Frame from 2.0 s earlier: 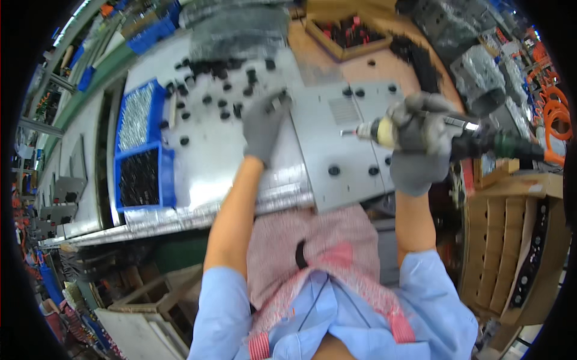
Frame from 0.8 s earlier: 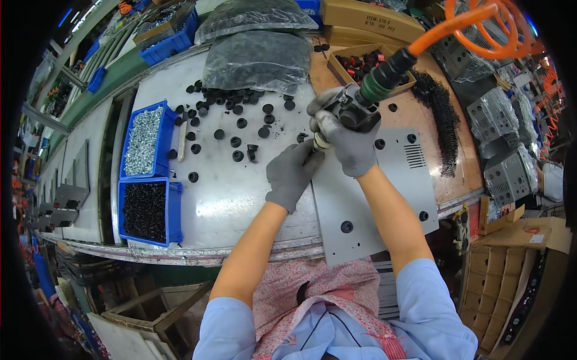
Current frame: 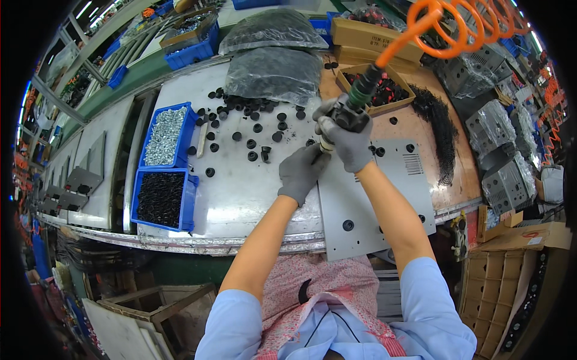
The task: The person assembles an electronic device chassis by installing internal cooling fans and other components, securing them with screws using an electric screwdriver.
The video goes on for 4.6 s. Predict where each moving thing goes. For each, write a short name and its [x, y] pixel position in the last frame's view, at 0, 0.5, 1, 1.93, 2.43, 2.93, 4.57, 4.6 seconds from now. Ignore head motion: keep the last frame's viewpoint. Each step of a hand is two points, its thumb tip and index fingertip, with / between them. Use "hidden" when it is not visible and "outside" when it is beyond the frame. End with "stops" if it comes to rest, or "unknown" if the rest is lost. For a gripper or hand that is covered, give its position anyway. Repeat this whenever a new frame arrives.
pneumatic screwdriver: [350, 112] [453, 218] [405, 226] [390, 201] [396, 186] [433, 206] [405, 117] [406, 117]
handful of silver screws: hidden [314, 180] [345, 202] hidden hidden hidden hidden hidden
left hand: [327, 158]/[321, 149] [302, 163]/[321, 162] [347, 192]/[353, 198] [348, 182]/[356, 197] [352, 182]/[361, 197] [336, 182]/[350, 188] [368, 156]/[359, 153] [368, 156]/[359, 153]
right hand: [320, 122]/[324, 111] [434, 220]/[439, 181] [430, 209]/[437, 191] [428, 203]/[439, 182] [430, 167]/[446, 165] [456, 215]/[451, 180] [380, 121]/[383, 109] [379, 121]/[382, 109]

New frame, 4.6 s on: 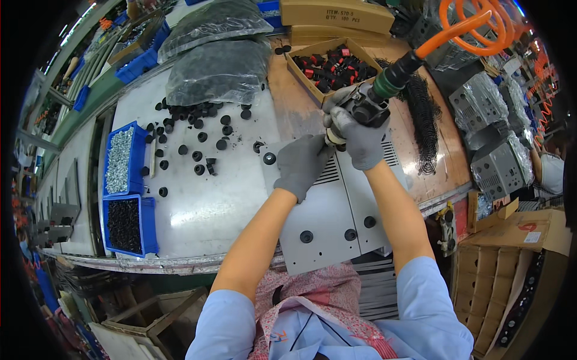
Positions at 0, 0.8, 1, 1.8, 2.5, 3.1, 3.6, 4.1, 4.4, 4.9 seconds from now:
pneumatic screwdriver: [368, 104] [466, 280] [463, 291] [477, 256] [399, 125] [411, 126] [479, 280] [478, 295] [476, 298] [482, 279]
handful of silver screws: hidden [327, 199] [328, 222] hidden hidden hidden [338, 192] [349, 225] hidden hidden
left hand: [332, 149]/[321, 147] [320, 179]/[338, 176] [328, 201]/[342, 202] [340, 149]/[330, 139] [344, 149]/[338, 144] [345, 146]/[340, 139] [339, 175]/[354, 170] [360, 203]/[367, 208] [369, 194]/[369, 209] [379, 184]/[374, 207]
right hand: [332, 113]/[335, 97] [433, 279]/[462, 231] [426, 288]/[452, 243] [462, 255]/[479, 212] [365, 114]/[371, 105] [376, 115]/[385, 100] [452, 278]/[469, 234] [456, 298]/[478, 249] [453, 301]/[476, 259] [467, 295]/[482, 241]

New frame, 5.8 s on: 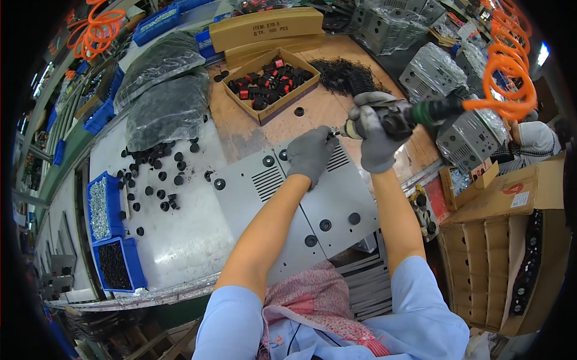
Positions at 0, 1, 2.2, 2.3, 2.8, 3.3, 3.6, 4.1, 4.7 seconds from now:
pneumatic screwdriver: [393, 121] [456, 248] [465, 292] [469, 284] [471, 272] [455, 251] [443, 235] [436, 218] [449, 308]
handful of silver screws: hidden [318, 177] hidden hidden hidden hidden hidden hidden [328, 231]
black rubber foot: [354, 219] [354, 219] [354, 219] [354, 219] [351, 201] [375, 218] [377, 217] [376, 222] [375, 228]
left hand: [334, 140]/[327, 135] [304, 153]/[325, 157] [344, 216]/[335, 205] [352, 217]/[343, 206] [349, 196]/[342, 191] [373, 222]/[371, 212] [374, 224]/[375, 212] [374, 220]/[373, 211] [318, 215]/[338, 215]
right hand: [367, 109]/[369, 98] [434, 251]/[443, 208] [459, 292]/[477, 261] [461, 285]/[476, 252] [462, 271]/[472, 241] [437, 240]/[446, 216] [424, 224]/[432, 205] [411, 210]/[417, 191] [435, 321]/[449, 275]

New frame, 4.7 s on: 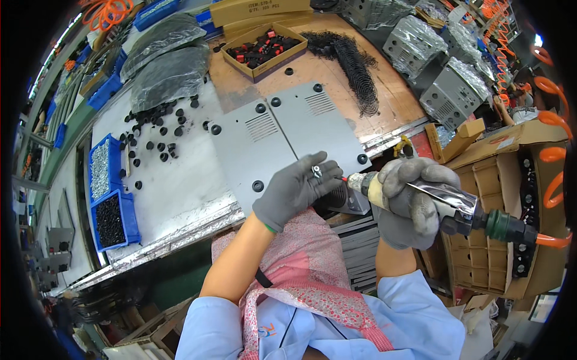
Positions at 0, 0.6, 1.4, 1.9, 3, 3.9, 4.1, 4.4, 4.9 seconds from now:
pneumatic screwdriver: [442, 203] [413, 220] [409, 215] [420, 205] [403, 188] [396, 235] stops
handful of silver screws: [316, 171] [303, 198] hidden hidden hidden [294, 206] [293, 208] [294, 211] [294, 214]
black rubber foot: [311, 164] [311, 164] [311, 164] [317, 171] [321, 181] stops
left hand: [306, 154]/[325, 157] [297, 180]/[307, 188] [305, 183]/[317, 177] [318, 177]/[313, 169] [317, 180]/[310, 169] [290, 187]/[309, 185] [290, 185]/[307, 190] [299, 187]/[312, 196] [296, 188]/[309, 198]
right hand: [429, 215]/[433, 170] [398, 244]/[405, 183] [385, 228]/[398, 178] [400, 206]/[412, 167] [363, 182]/[375, 157] [375, 254]/[378, 199] [371, 249]/[377, 199] [377, 251]/[377, 200] [382, 266]/[385, 204]

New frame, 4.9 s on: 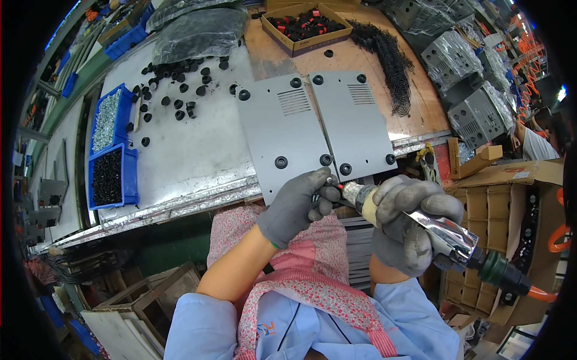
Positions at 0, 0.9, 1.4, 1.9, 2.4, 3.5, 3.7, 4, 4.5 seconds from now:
pneumatic screwdriver: [440, 236] [438, 208] [408, 186] [435, 198] [427, 242] [393, 248] [353, 222] [326, 207] [336, 213]
black rubber foot: [281, 162] [281, 162] [281, 162] [281, 162] [281, 162] [273, 182] [270, 192] stops
black rubber foot: [325, 160] [327, 170] [331, 177] stops
left hand: [323, 171]/[333, 184] [330, 177]/[326, 164] [332, 188]/[329, 173] [330, 174]/[324, 160] [300, 175]/[318, 174] [278, 188]/[275, 176] [277, 199]/[272, 184] stops
right hand: [427, 265]/[434, 204] [416, 210]/[428, 173] [376, 182]/[387, 155] [404, 191]/[418, 159] [416, 270]/[425, 199] [364, 259]/[378, 203] [318, 228]/[330, 187] [282, 206]/[288, 178] [283, 206]/[298, 173]

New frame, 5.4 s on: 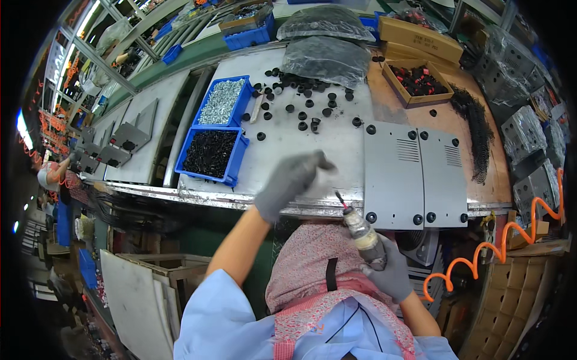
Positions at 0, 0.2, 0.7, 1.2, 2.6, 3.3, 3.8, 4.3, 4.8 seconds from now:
pneumatic screwdriver: [364, 238] [386, 251] [424, 275] [422, 268] [418, 264] [411, 270] [410, 270] [431, 272] [440, 265]
gray vented metal chassis: [394, 176] [394, 176] [394, 176] [394, 176] [409, 180] [425, 179] stops
black rubber foot: [371, 217] [371, 217] [371, 217] [371, 217] [389, 219] [409, 216] stops
left hand: [321, 162]/[328, 169] [274, 110]/[270, 105] [267, 102]/[262, 100] [276, 118]/[264, 116] [384, 207]/[385, 208] [407, 203]/[408, 212] [413, 213]/[411, 219] [414, 245]/[416, 253] [397, 251]/[400, 252]
right hand: [360, 267]/[374, 233] [377, 280]/[393, 252] [408, 294]/[425, 280] [407, 285]/[426, 273] [405, 276]/[428, 260] [400, 285]/[425, 261] [400, 289]/[422, 262] [421, 287]/[440, 270] [429, 276]/[452, 260]

